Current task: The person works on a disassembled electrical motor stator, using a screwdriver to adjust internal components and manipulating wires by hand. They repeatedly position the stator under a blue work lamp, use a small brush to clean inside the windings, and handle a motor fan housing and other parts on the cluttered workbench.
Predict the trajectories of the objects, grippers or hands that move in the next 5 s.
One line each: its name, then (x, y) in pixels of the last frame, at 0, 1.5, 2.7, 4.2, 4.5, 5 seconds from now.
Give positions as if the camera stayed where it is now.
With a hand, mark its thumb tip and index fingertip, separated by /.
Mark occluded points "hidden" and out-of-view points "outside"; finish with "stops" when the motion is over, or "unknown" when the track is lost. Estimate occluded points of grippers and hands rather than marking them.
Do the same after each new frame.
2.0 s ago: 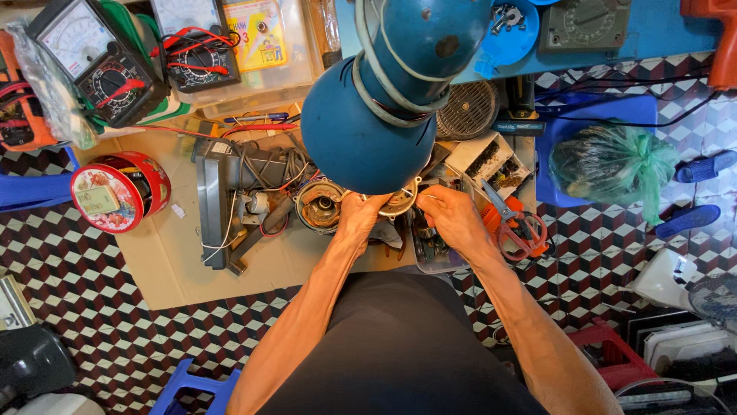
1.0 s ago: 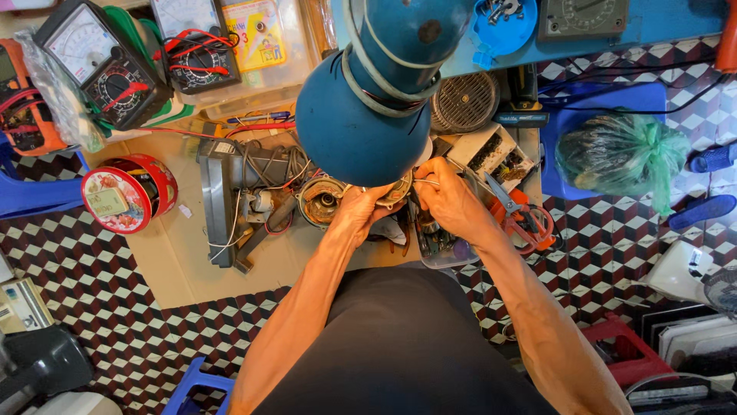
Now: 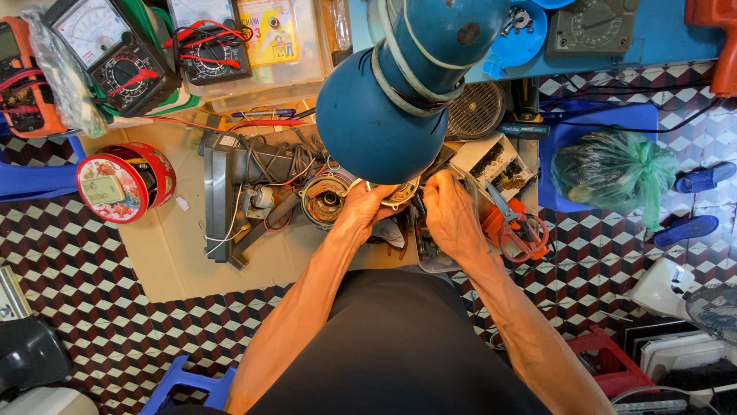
right hand: (431, 185)/(435, 190) (402, 179)/(402, 170) (399, 186)/(404, 163) (399, 183)/(400, 164) (399, 178)/(405, 160) (398, 177)/(400, 165)

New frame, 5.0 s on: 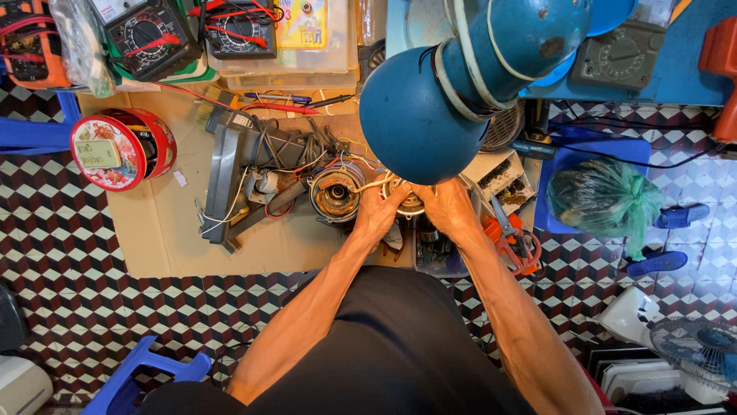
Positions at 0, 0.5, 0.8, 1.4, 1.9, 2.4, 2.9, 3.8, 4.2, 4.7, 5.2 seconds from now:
thin metal rod tool: hidden hidden hidden hidden hidden (444, 199) (444, 186) (450, 213) (445, 183) hidden hidden
right hand: (414, 181)/(415, 170) (413, 179)/(416, 171) (414, 179)/(418, 169) (418, 184)/(419, 171) (419, 186)/(424, 178) (437, 199)/(435, 189) (438, 197)/(433, 185) (472, 237)/(464, 229) (429, 182)/(442, 177) (406, 182)/(411, 171) (411, 180)/(412, 169)

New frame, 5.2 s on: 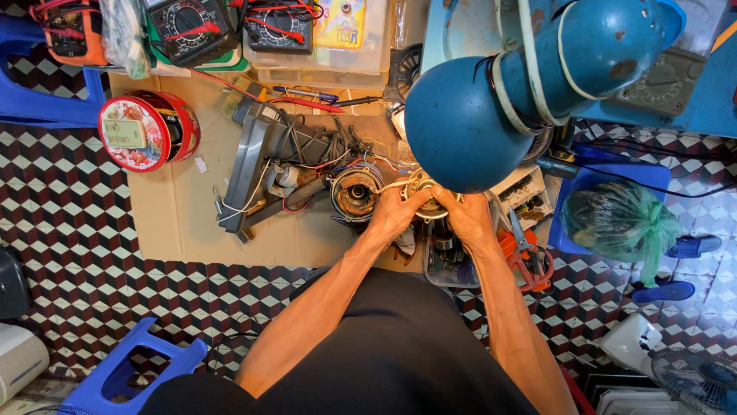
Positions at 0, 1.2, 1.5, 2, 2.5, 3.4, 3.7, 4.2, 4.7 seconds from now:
right hand: (435, 189)/(437, 177) (438, 187)/(438, 177) (435, 186)/(436, 177) (434, 187)/(436, 177) (433, 190)/(441, 192) (436, 191)/(445, 184) stops

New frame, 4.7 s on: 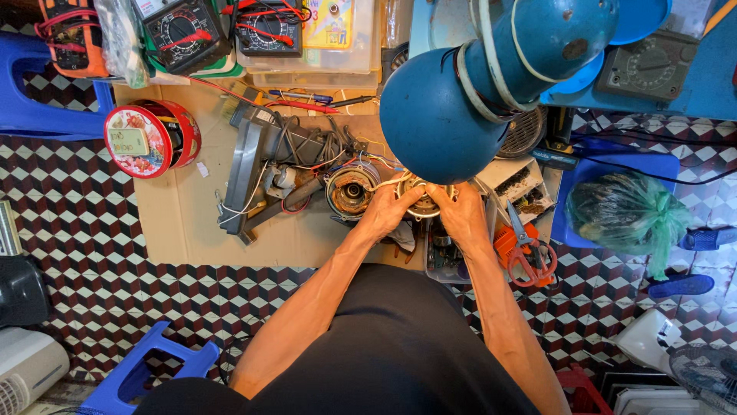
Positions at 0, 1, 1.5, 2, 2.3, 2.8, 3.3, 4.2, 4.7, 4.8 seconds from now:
thin metal rod tool: hidden (443, 188) (440, 190) (440, 187) (437, 184) (440, 184) (507, 225) (504, 241) (502, 248) (501, 248)
clear plastic tool tray: (450, 254) (450, 254) (450, 254) (450, 254) (450, 254) (450, 254) (450, 254) (450, 254) (463, 246) (464, 246)
left hand: (421, 189)/(424, 174) (413, 188)/(412, 180) (413, 201)/(406, 194) (411, 200)/(409, 190) (409, 198)/(411, 186) (408, 197)/(412, 184) (411, 193)/(405, 177) (414, 199)/(414, 188) stops
right hand: (430, 185)/(436, 176) (424, 189)/(430, 181) (421, 201)/(430, 203) (422, 199)/(430, 197) (421, 198)/(431, 195) (422, 195)/(430, 191) (487, 229)/(493, 234) (487, 259)/(491, 259) (493, 267)/(497, 269) (492, 269)/(497, 269)

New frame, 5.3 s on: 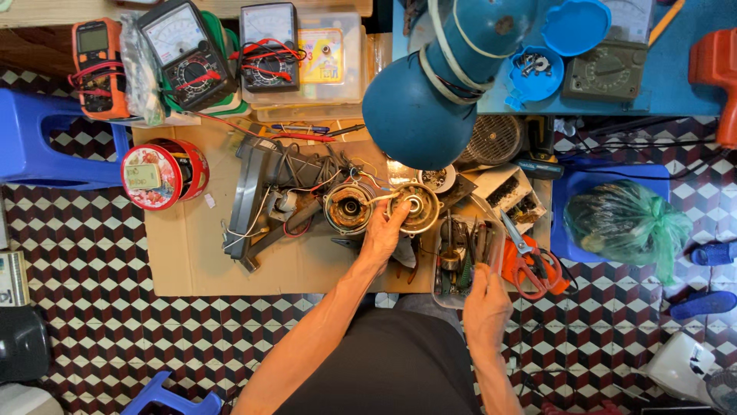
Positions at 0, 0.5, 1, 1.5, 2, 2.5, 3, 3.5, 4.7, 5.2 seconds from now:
round metal motor end cover: (413, 209) (413, 206) (412, 205) (368, 205) (341, 200) (342, 199) (342, 194) (342, 198) (333, 198) (327, 196)
thin metal rod tool: hidden hidden hidden hidden hidden (526, 141) (515, 118) (507, 134) hidden (410, 211)
black vented motor housing: (494, 138) (494, 138) (494, 138) (494, 138) (494, 138) (494, 138) (494, 131) (491, 143) (397, 227) (385, 201)
motor stator on grey fan base: (349, 209) (349, 209) (349, 209) (307, 206) (281, 201) stops
left hand: (407, 204)/(405, 194) (404, 201)/(401, 193) (404, 200)/(401, 192) (360, 201)/(356, 192) (332, 197)/(332, 190) (335, 197)/(333, 188) (337, 192)/(332, 187) (334, 195)/(332, 191) (325, 195)/(338, 194) (319, 196)/(332, 192)
right hand: (483, 274)/(484, 268) (423, 232)/(421, 223) (411, 212)/(416, 204) (384, 210)/(381, 204) (359, 204)/(357, 196) (505, 159)/(527, 155) (460, 134)/(533, 113) (452, 156)/(524, 126) (392, 241)/(445, 229) (360, 212)/(426, 203)

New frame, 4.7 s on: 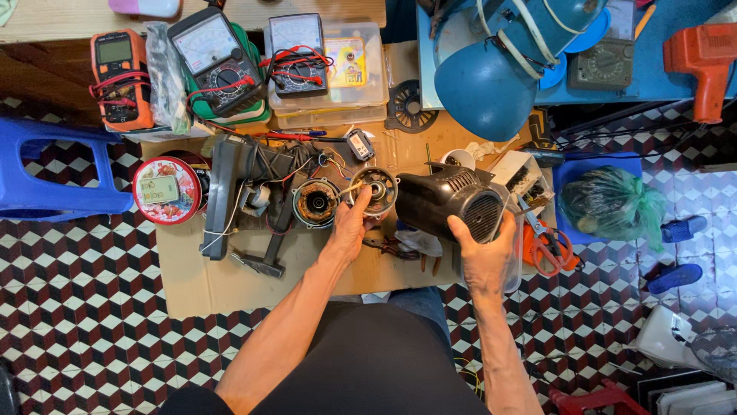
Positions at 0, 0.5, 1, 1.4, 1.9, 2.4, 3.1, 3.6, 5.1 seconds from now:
round metal motor end cover: (373, 191) (369, 189) (368, 184) (365, 182) (366, 182) (372, 186) (372, 183) (379, 184) (386, 178)
thin metal rod tool: hidden (453, 195) (445, 176) (445, 155) (450, 182) (454, 203) (442, 202) (441, 168) hidden
black vented motor housing: (454, 205) (429, 188) (422, 183) (422, 164) (405, 192) (421, 184) (414, 194) (416, 183) (416, 182)
motor stator on grey fan base: (317, 202) (317, 202) (317, 202) (317, 202) (317, 202) (317, 202) (317, 202) (317, 202) (335, 179)
left hand: (368, 188)/(376, 189) (364, 189)/(372, 186) (360, 184)/(371, 181) (359, 182)/(367, 178) (361, 181)/(369, 179) (368, 182)/(373, 178) (369, 179)/(373, 175) (371, 185)/(371, 183) (376, 176)/(360, 175)
right hand: (453, 218)/(495, 205) (407, 200)/(466, 188) (399, 200)/(462, 173) (401, 177)/(459, 154) (398, 195)/(432, 176) (448, 211)/(443, 199) (440, 201)/(436, 192) (436, 171)/(428, 174) (330, 203)/(309, 171)

